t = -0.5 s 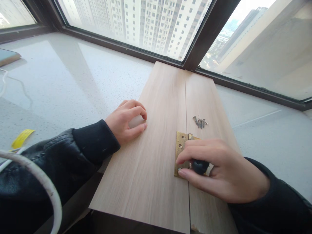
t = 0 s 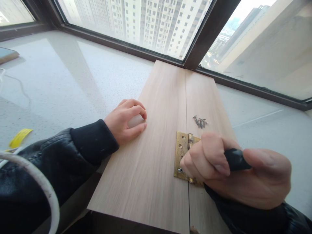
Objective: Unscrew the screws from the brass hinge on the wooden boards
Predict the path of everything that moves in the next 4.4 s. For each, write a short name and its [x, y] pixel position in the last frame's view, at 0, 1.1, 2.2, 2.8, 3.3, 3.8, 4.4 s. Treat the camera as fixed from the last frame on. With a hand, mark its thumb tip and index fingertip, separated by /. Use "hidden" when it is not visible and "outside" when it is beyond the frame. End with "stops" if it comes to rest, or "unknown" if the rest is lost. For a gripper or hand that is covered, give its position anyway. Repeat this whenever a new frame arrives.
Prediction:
black-handled screwdriver: [231, 161] [216, 187] [215, 185] [213, 178] [211, 184] [217, 201] [217, 190]
right hand: [245, 154]/[229, 170] [259, 202]/[204, 178] [248, 183]/[214, 179] [233, 178]/[226, 185] [246, 219]/[211, 175] unknown

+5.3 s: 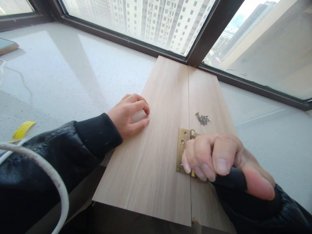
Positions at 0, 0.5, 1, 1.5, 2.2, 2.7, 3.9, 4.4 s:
black-handled screwdriver: [228, 179] [232, 180] [234, 186] [224, 173] [220, 173] [219, 162] [236, 193] [228, 170]

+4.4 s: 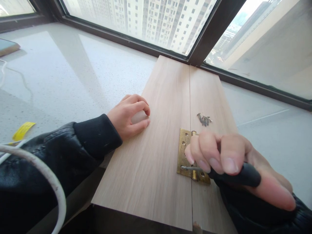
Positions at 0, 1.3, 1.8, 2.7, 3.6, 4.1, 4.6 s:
black-handled screwdriver: [232, 176] [235, 174] [239, 173] [241, 178] [256, 191] [258, 196] [227, 181]
right hand: [290, 211]/[228, 172] [276, 185]/[219, 179] unknown

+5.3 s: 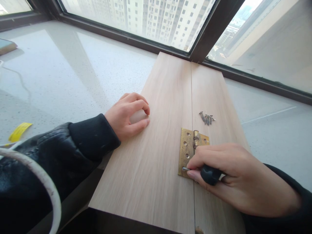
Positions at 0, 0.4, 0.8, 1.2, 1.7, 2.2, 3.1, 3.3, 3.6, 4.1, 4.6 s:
black-handled screwdriver: [210, 174] [210, 165] [211, 167] [207, 172] [210, 171] [210, 169] [211, 168] [211, 168] [210, 169] [211, 169] [212, 172]
right hand: [192, 168]/[196, 179] [194, 168]/[195, 171] [192, 168]/[196, 173] [188, 169]/[188, 175] [191, 168]/[194, 176] [190, 169]/[197, 176] [189, 167]/[198, 174] [192, 166]/[198, 174] [198, 168]/[194, 173] [192, 172]/[195, 174] [200, 168]/[192, 174]

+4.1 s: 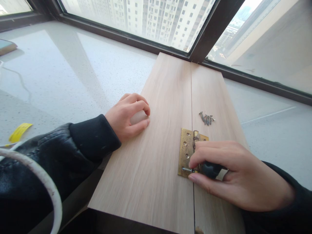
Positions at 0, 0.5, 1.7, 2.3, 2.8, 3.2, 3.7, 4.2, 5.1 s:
black-handled screwdriver: [211, 170] [212, 172] [234, 124] [234, 117] [221, 98] [225, 112] [232, 116] [227, 116] [231, 116]
silver screw: [187, 170] [186, 168] [204, 104] [204, 104] [212, 108] [209, 118] [208, 119] [206, 120] [205, 118]
right hand: [192, 172]/[195, 174] [200, 169]/[192, 175] [219, 122]/[218, 126] [219, 116]/[216, 116] [213, 103]/[215, 106] [212, 115]/[214, 120] [210, 119]/[211, 121] [207, 119]/[210, 122] [210, 115]/[210, 117]

